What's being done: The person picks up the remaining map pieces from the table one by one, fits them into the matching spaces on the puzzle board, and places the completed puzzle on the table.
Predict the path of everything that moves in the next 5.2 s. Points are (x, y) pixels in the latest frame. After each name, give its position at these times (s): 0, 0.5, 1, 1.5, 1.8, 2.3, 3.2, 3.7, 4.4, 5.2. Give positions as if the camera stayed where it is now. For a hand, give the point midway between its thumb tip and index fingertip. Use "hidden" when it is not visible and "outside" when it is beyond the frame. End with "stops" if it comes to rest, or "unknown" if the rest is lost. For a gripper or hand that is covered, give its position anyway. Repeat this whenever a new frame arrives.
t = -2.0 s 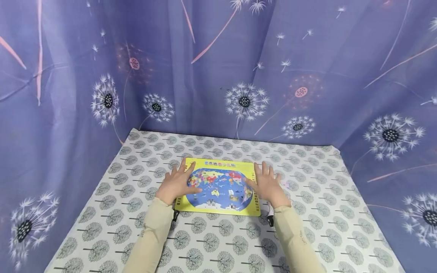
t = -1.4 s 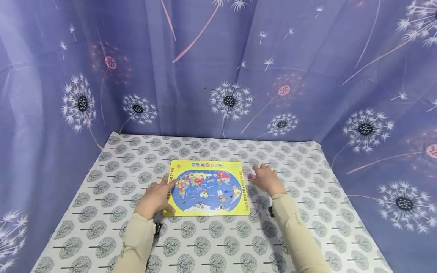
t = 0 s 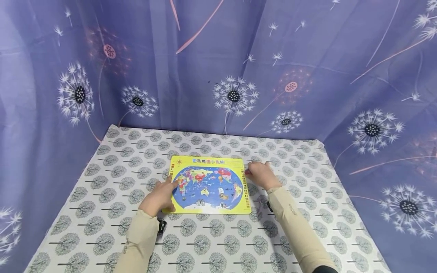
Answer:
red-pink map piece: (247, 172) (230, 169) (221, 171) stops
right hand: (249, 175) (231, 171) (225, 173) (223, 174) (224, 174) (223, 173) (227, 170) (231, 174) (254, 173) (276, 182)

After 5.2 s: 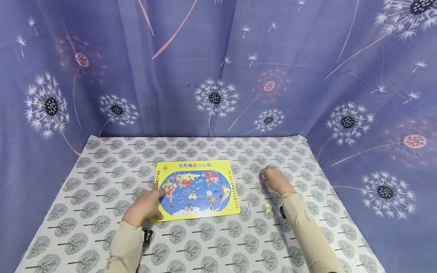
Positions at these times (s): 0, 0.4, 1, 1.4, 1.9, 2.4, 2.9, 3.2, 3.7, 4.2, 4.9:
light pink map piece: (262, 177) (261, 177) (248, 175) (230, 172) (219, 177) (213, 178) stops
right hand: (263, 179) (262, 179) (250, 175) (232, 174) (221, 178) (216, 181) (217, 180) (216, 180) (217, 178) (232, 176) (247, 190)

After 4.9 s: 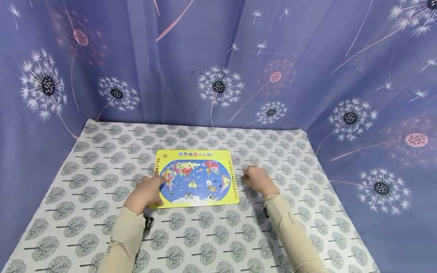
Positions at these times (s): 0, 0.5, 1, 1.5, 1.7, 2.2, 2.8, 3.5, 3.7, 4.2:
tiny orange map piece: (244, 178) (242, 179) (237, 174) (223, 169) (218, 170) (214, 169) (215, 169) (215, 171) (218, 170) (214, 172)
right hand: (246, 180) (244, 182) (239, 177) (224, 173) (219, 173) (217, 174) (217, 172) (218, 173) (221, 172) (218, 175)

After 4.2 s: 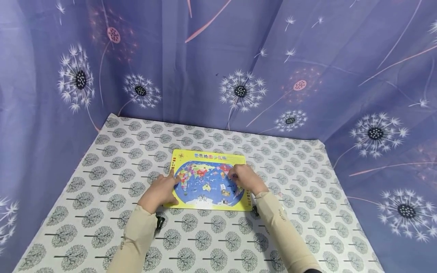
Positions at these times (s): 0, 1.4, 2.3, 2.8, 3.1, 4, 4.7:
thin lilac map piece: (260, 203) (260, 203) (260, 203) (260, 203) (260, 203) (259, 203) (248, 195)
right hand: (233, 180) (231, 178) (244, 177) (260, 193) (261, 203) (259, 205) (247, 198)

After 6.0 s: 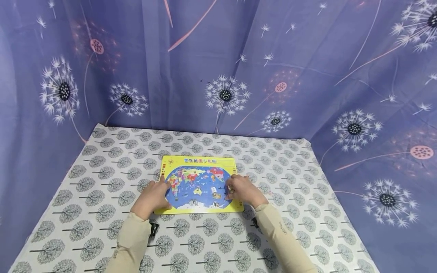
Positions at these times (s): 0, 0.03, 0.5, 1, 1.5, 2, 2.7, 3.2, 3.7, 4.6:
small pink map piece: hidden hidden hidden hidden (270, 193) (272, 193) (273, 192) (270, 192) (256, 186) (235, 180)
right hand: (227, 196) (227, 196) (230, 191) (246, 189) (263, 194) (271, 196) (272, 195) (269, 195) (258, 189) (236, 182)

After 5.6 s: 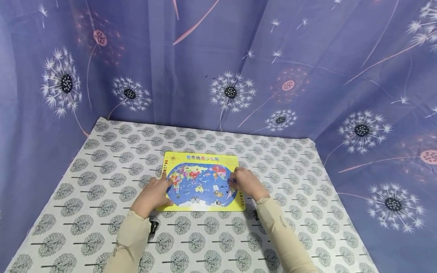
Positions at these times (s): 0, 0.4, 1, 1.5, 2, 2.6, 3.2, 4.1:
yellow map piece: hidden hidden hidden hidden hidden (274, 209) (268, 204) (245, 194)
right hand: (231, 185) (231, 184) (240, 183) (256, 190) (271, 201) (273, 212) (268, 207) (246, 195)

